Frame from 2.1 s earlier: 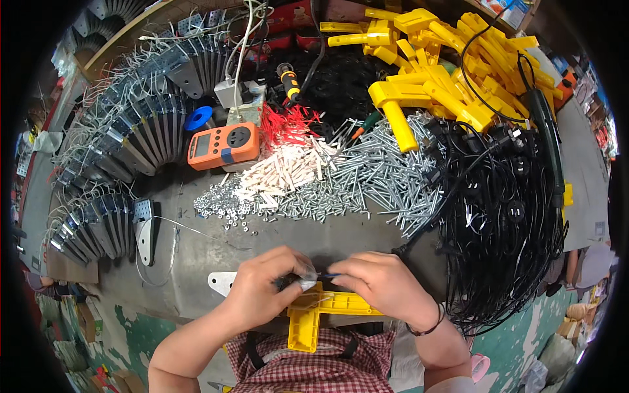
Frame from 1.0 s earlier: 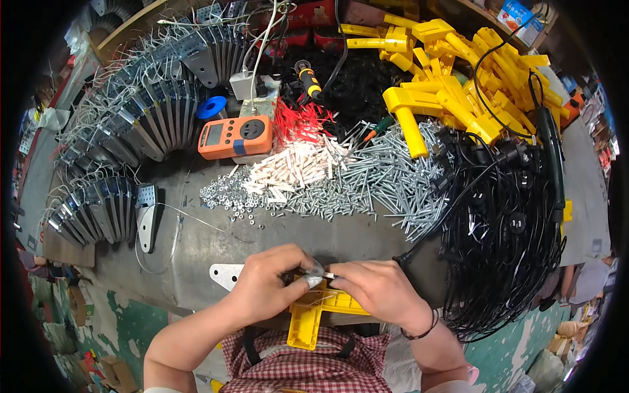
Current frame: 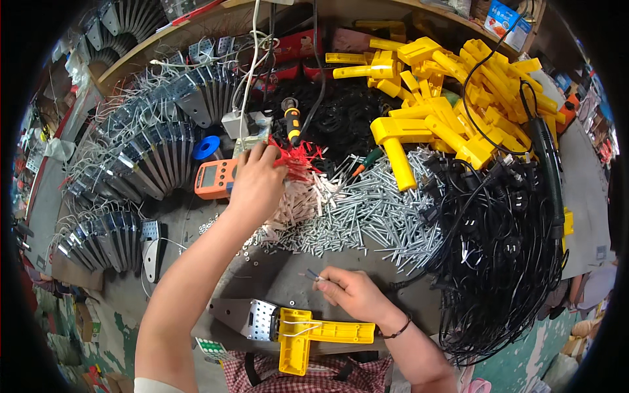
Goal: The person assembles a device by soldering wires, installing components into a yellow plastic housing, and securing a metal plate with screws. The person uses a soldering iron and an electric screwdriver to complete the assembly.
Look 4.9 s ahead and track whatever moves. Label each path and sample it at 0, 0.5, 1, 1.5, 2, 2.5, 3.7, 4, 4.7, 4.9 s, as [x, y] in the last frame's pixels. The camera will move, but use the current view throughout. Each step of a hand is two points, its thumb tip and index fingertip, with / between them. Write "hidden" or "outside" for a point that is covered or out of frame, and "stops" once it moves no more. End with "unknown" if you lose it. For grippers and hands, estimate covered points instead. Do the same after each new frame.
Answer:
black power cord: [393, 287] [402, 285] [406, 288] [400, 279] [396, 279] [383, 284] [391, 287] [389, 277] [373, 286] [371, 286]
small red indicator wire: hidden [281, 171] [313, 252] [324, 273] [311, 283] [305, 288] [282, 317] [285, 307] [290, 293] [260, 301]
left hand: [277, 182]/[282, 173] [277, 181]/[281, 174] [300, 262]/[299, 254] [306, 283]/[303, 278] [302, 287]/[303, 279] [290, 296]/[295, 284] [301, 314]/[299, 301] [299, 317]/[301, 304] [280, 304]/[279, 291] [278, 305]/[278, 291]
right hand: [320, 282]/[320, 287] [326, 266]/[323, 269] [317, 264]/[316, 252] [320, 280]/[320, 275] [319, 290]/[322, 283] [313, 290]/[317, 286] [322, 305]/[321, 300] [336, 317]/[319, 305] [305, 300]/[308, 293] [303, 302]/[305, 295]

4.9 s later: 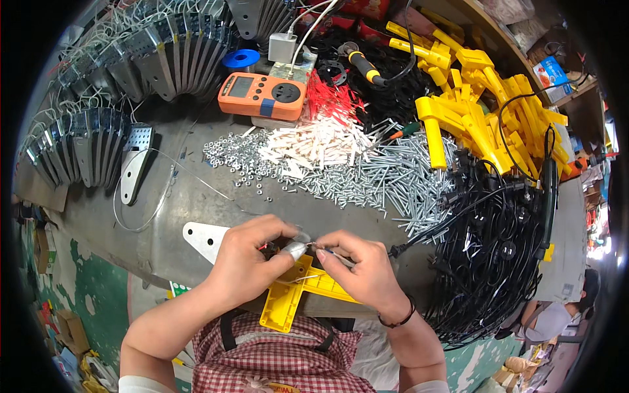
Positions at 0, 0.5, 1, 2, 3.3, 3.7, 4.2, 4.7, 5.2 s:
small red indicator wire: [267, 248] [268, 246] [269, 245] [260, 234] [287, 226] [291, 228] [284, 230] [292, 223] [291, 222]
left hand: [290, 255]/[294, 238] [299, 264]/[315, 239] [293, 256]/[303, 208] [286, 252]/[278, 202] [286, 274]/[297, 260] [288, 271]/[294, 257] [287, 274]/[292, 262] [290, 263]/[293, 251] [291, 258]/[291, 246]
right hand: [320, 256]/[321, 248] [314, 246]/[314, 245] [319, 250]/[318, 236] [308, 248]/[310, 240] [318, 264]/[321, 257] [315, 265]/[314, 242] [313, 269]/[312, 262] [328, 212]/[329, 197] [315, 253]/[313, 243]

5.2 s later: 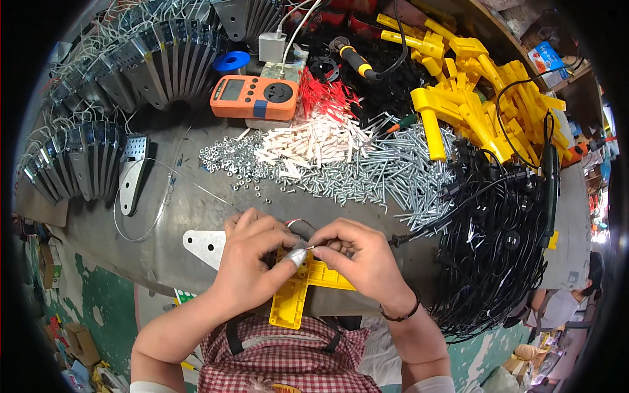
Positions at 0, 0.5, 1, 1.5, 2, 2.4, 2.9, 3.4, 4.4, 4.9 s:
small red indicator wire: [291, 224] [286, 222] [270, 229] [271, 242] [273, 254] [288, 237] stops
black and yellow soldering iron: [356, 60] [356, 60] [356, 60] [356, 60] [356, 60] [356, 60] [361, 65] [409, 127] [375, 130] [378, 134]
left hand: [293, 259]/[293, 247] [291, 263]/[292, 248] [298, 269]/[309, 245] [294, 268]/[292, 210] [296, 264]/[276, 210] [255, 255]/[252, 188] [252, 213]/[257, 202] [273, 229]/[274, 213] [275, 227]/[275, 211] [273, 242]/[274, 227]
right hand: [318, 253]/[314, 243] [315, 253]/[316, 247] [308, 252]/[308, 245] [319, 254]/[316, 245] [314, 254]/[315, 245] [312, 257]/[313, 248] [339, 80]/[360, 63] [412, 112]/[399, 112] [372, 118]/[361, 123] [378, 119]/[366, 122]

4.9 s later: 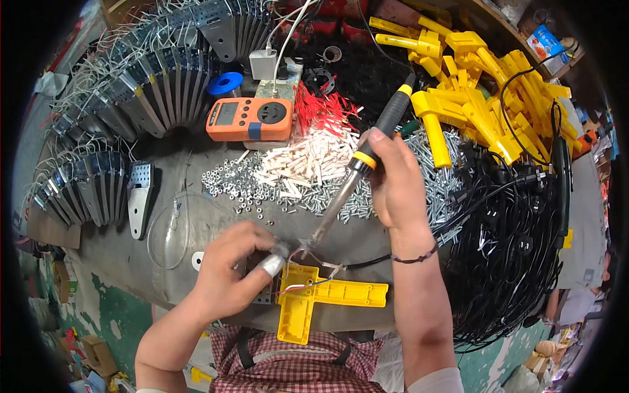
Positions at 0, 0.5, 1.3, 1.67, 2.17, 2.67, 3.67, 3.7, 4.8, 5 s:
open yellow housing half: [311, 294] [311, 294] [311, 294] [311, 294] [311, 294] [300, 305] [294, 310] [294, 310] [303, 300] [305, 299]
perforated metal heating plate: [255, 293] [255, 293] [255, 293] [255, 285] [248, 280] [216, 280] [211, 274] stops
black power cord: [381, 259] [381, 259] [381, 259] [381, 259] [420, 245] [424, 273] [395, 265] [395, 264] [402, 262] [401, 262]
black and yellow soldering iron: [370, 151] [353, 169] [386, 145] [407, 78] [329, 92] stops
left hand: [274, 264]/[274, 249] [283, 284]/[283, 269] [252, 253]/[251, 241] [245, 285]/[250, 254] [265, 321]/[259, 253] [294, 309]/[287, 261] [290, 294]/[295, 277] [290, 294]/[296, 278] [301, 304]/[297, 288] [297, 304]/[289, 295]
right hand: [373, 132]/[362, 137] [348, 146]/[338, 153] [389, 126]/[375, 132] [381, 80]/[392, 69] [352, 272]/[350, 258] [334, 289]/[334, 276] [318, 283]/[317, 274] [317, 284]/[316, 275] [334, 298]/[334, 285] [332, 291]/[332, 283]

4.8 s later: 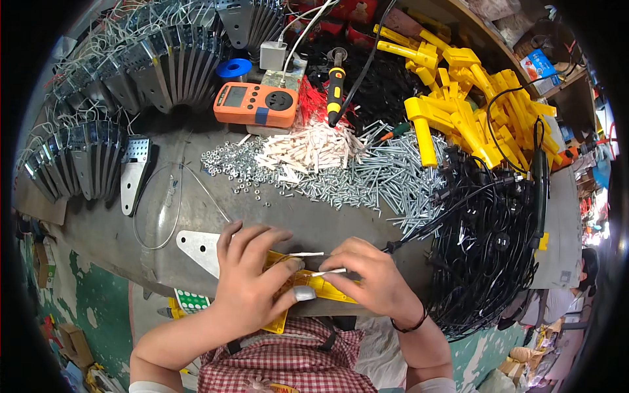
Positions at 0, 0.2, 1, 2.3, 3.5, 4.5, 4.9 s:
open yellow housing half: [297, 281] [297, 282] [293, 283] [305, 282] [288, 264] [317, 272] [325, 257]
perforated metal heating plate: [204, 251] [204, 251] [207, 252] [226, 251] [228, 250] [240, 242] [245, 245]
black power cord: [392, 247] [391, 247] [388, 244] [394, 244] [394, 244] [398, 248] [369, 263]
green and orange screwdriver: [395, 132] [395, 132] [395, 132] [390, 130] hidden [366, 124] [366, 124]
left hand: [295, 284]/[293, 267] [289, 286]/[283, 276] [282, 294]/[281, 283] [280, 284]/[289, 267] [272, 321]/[286, 304] [305, 305]/[331, 280] [297, 290]/[336, 273]
right hand: [326, 280]/[327, 267] [324, 273]/[325, 266] [321, 282]/[322, 274] [396, 123]/[393, 120] [303, 306]/[307, 310] [402, 257]/[396, 241] [370, 273]/[374, 261]

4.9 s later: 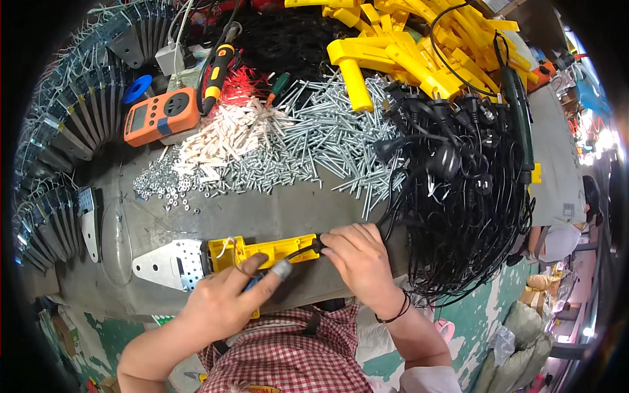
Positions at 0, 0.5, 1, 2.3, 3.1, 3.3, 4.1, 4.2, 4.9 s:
open yellow housing half: [254, 255] [240, 256] [234, 263] [243, 256] [245, 255] [244, 257] hidden hidden [244, 273]
perforated metal heating plate: [173, 264] [164, 269] [164, 266] [168, 264] [173, 262] [172, 265] [145, 268] [143, 269] [157, 277]
yellow housing cover: [432, 81] [432, 81] [432, 81] [444, 74] [320, 115] [368, 194] [234, 273] [235, 277] [259, 260]
left hand: [250, 291]/[280, 266] [247, 291]/[247, 265] [233, 310]/[230, 292] [247, 324]/[234, 286] [253, 318]/[241, 287] [250, 318]/[239, 290] [228, 291]/[205, 238] [226, 295]/[202, 243] [249, 282]/[242, 245]
right hand: [328, 252]/[327, 239] [286, 271]/[274, 246] [261, 261]/[256, 252] [402, 55]/[404, 52] [351, 134]/[354, 91] [325, 213]/[319, 160] [274, 271]/[254, 239] [281, 279]/[272, 253] [271, 255]/[277, 238]

